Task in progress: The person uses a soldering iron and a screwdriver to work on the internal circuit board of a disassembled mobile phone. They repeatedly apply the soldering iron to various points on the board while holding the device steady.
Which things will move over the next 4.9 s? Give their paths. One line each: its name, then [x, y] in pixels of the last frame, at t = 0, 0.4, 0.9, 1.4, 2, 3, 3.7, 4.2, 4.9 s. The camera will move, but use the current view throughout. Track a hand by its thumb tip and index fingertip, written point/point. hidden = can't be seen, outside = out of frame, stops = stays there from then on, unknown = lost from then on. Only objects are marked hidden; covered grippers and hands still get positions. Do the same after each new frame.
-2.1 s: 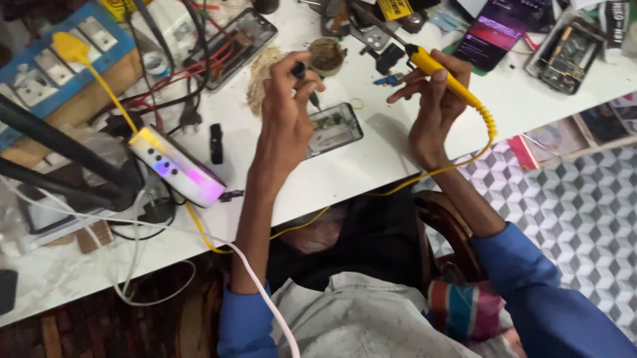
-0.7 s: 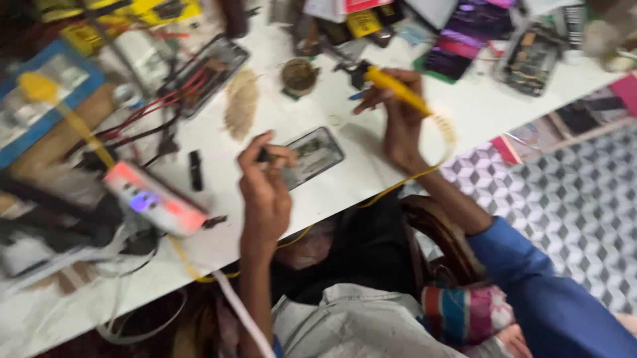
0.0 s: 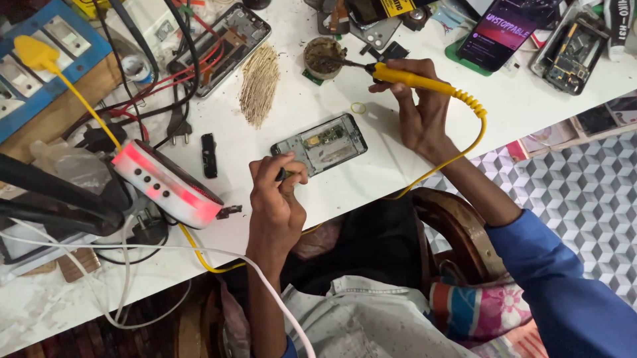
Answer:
yellow soldering iron: [400, 77] [399, 74] [468, 102] [455, 113] [460, 115] [448, 125] [443, 129] [439, 133] [420, 122]
black and yellow screwdriver: [285, 173] [283, 171] [301, 129] [292, 144] [283, 167] [293, 149] [300, 158] [299, 161] [305, 155]
left hand: [291, 173]/[289, 151] [292, 171]/[287, 150] [303, 132]/[302, 114] [295, 145]/[288, 126] [288, 165]/[284, 148] [295, 150]/[294, 124] [302, 162]/[298, 131] [303, 166]/[297, 133] [307, 170]/[303, 127]
right hand: [394, 80]/[391, 64] [400, 79]/[395, 62] [500, 110]/[466, 96] [480, 119]/[453, 104] [493, 123]/[458, 107] [459, 111]/[443, 117] [459, 117]/[441, 125] [451, 120]/[438, 125] [395, 105]/[403, 116]

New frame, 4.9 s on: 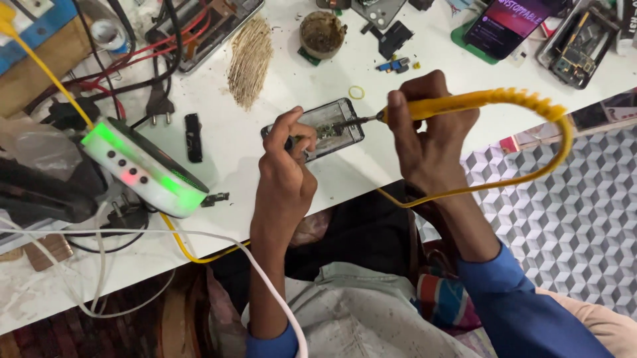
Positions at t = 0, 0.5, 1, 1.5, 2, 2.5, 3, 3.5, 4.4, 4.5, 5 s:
yellow soldering iron: [420, 109] [410, 107] [412, 119] [433, 127] [447, 122] [446, 134] [436, 134] [421, 120] [406, 106] [404, 110] [451, 116]
left hand: [298, 156]/[296, 110] [302, 153]/[299, 107] [300, 153]/[299, 113] [294, 154]/[293, 114] [292, 156]/[288, 121] [294, 155]/[292, 128] [296, 155]/[293, 133] [296, 154]/[292, 129] [294, 154]/[289, 131] stops
right hand: [395, 90]/[403, 102] [389, 97]/[395, 101] [394, 107]/[399, 116] [429, 114]/[430, 120] [457, 111]/[441, 115] [456, 125]/[442, 123] [443, 124]/[430, 124] [404, 105]/[408, 116] [374, 115]/[378, 110] [371, 119]/[379, 110] [467, 115]/[436, 110]

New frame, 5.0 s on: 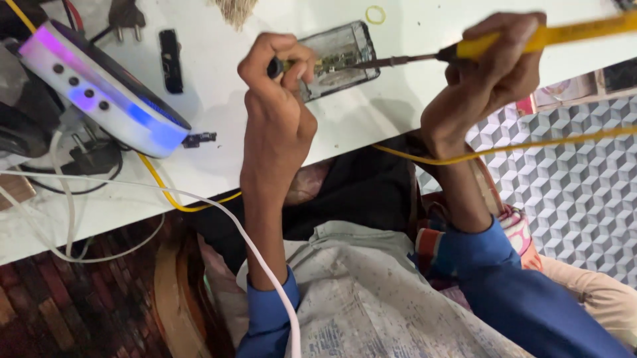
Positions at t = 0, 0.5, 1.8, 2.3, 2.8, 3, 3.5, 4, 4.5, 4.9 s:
yellow soldering iron: [492, 45] [484, 90] [471, 87] [466, 84] [449, 67] [444, 51] [443, 33] [458, 25] [474, 51] outside
black and yellow screwdriver: [288, 66] [287, 73] [288, 73] [293, 74] [298, 78] [302, 76] [303, 72] [294, 68] [286, 65] [286, 68]
left hand: [290, 79]/[285, 51] [293, 86]/[286, 57] [293, 86]/[287, 54] [297, 89]/[292, 53] [302, 100]/[310, 64] [303, 105]/[314, 64] [301, 102]/[314, 66] [298, 84]/[293, 46] [292, 89]/[286, 45] [290, 79]/[284, 48]
right hand: [515, 40]/[472, 37] [512, 79]/[503, 76] [494, 73]/[484, 76] [484, 70]/[472, 67] [436, 41]/[441, 45] [433, 23]/[431, 31] [432, 14]/[430, 27] [435, 11]/[430, 15] [469, 29]/[458, 29] outside

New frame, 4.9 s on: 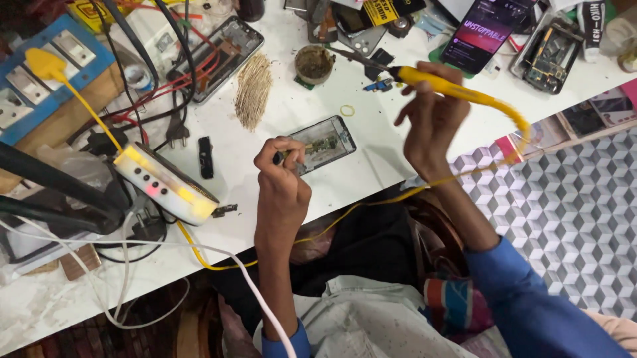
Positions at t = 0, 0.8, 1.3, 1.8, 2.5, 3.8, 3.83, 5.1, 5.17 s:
yellow soldering iron: [420, 80] [380, 79] [374, 76] [440, 125] [440, 137] [439, 126] [437, 123] [406, 77] [397, 77]
left hand: [291, 163]/[285, 144] [294, 169]/[287, 146] [295, 170]/[286, 144] [290, 166]/[284, 148] [294, 170]/[286, 150] [294, 165]/[288, 147] [294, 165]/[288, 147] [299, 171]/[296, 151] [299, 169]/[295, 151]
right hand: [424, 81]/[422, 68] [377, 78]/[371, 66] [378, 74]/[372, 63] [461, 113]/[443, 121] [457, 126]/[441, 133] [451, 114]/[434, 120] [449, 111]/[432, 118] [403, 76]/[404, 67] [390, 76]/[392, 66]

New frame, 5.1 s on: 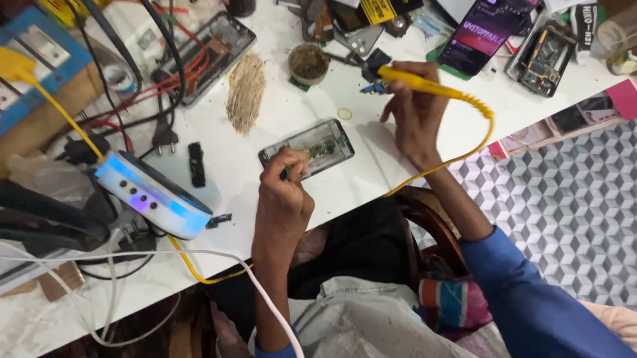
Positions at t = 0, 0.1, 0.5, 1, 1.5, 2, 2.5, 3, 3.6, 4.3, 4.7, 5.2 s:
yellow soldering iron: [403, 79] [394, 78] [369, 84] [435, 113] [423, 144] [438, 133] [429, 133] [423, 138] [421, 139] [434, 144] [430, 141] [428, 142]
black and yellow screwdriver: [292, 168] [291, 167] [287, 168] [288, 167] [283, 167] [283, 166] [283, 166] [283, 168] [280, 169] [280, 167] [279, 166] [274, 167]
left hand: [294, 176]/[292, 156] [295, 173]/[291, 156] [294, 167]/[288, 157] [291, 169]/[285, 156] [289, 172]/[282, 156] [288, 168]/[282, 157] [289, 168]/[282, 158] [291, 167]/[284, 159] [286, 169]/[282, 160] [288, 165]/[282, 159] [286, 166]/[281, 158] [280, 178]/[277, 165]
right hand: [401, 78]/[401, 68] [387, 78]/[389, 66] [363, 87]/[360, 71] [453, 102]/[434, 109] [441, 131]/[426, 136] [459, 123]/[439, 128] [448, 124]/[431, 128] [442, 127]/[424, 133] [437, 129]/[421, 134] [456, 134]/[439, 138] [448, 128]/[433, 136] [448, 138]/[428, 136]

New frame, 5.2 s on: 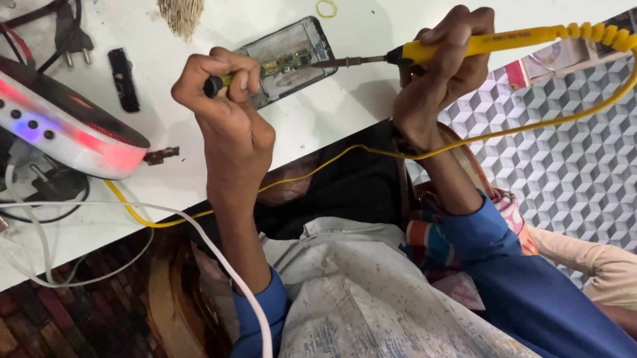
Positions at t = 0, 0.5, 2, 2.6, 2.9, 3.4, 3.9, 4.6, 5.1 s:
yellow soldering iron: [438, 49] [427, 44] outside outside outside outside [448, 40] [411, 55] [410, 56]
black and yellow screwdriver: [228, 80] [235, 80] [263, 80] [260, 84] [259, 84] [250, 80] [249, 85] [241, 86] [242, 85]
left hand: [241, 97]/[228, 75] [246, 83]/[232, 69] [267, 87]/[265, 73] [266, 99]/[267, 76] [263, 102]/[267, 78] [257, 90]/[242, 65] [257, 86]/[241, 69] stops
right hand: [467, 40]/[438, 40] [458, 29]/[428, 36] outside outside outside outside [479, 21]/[449, 31] [423, 48]/[409, 38] [428, 50]/[414, 38]

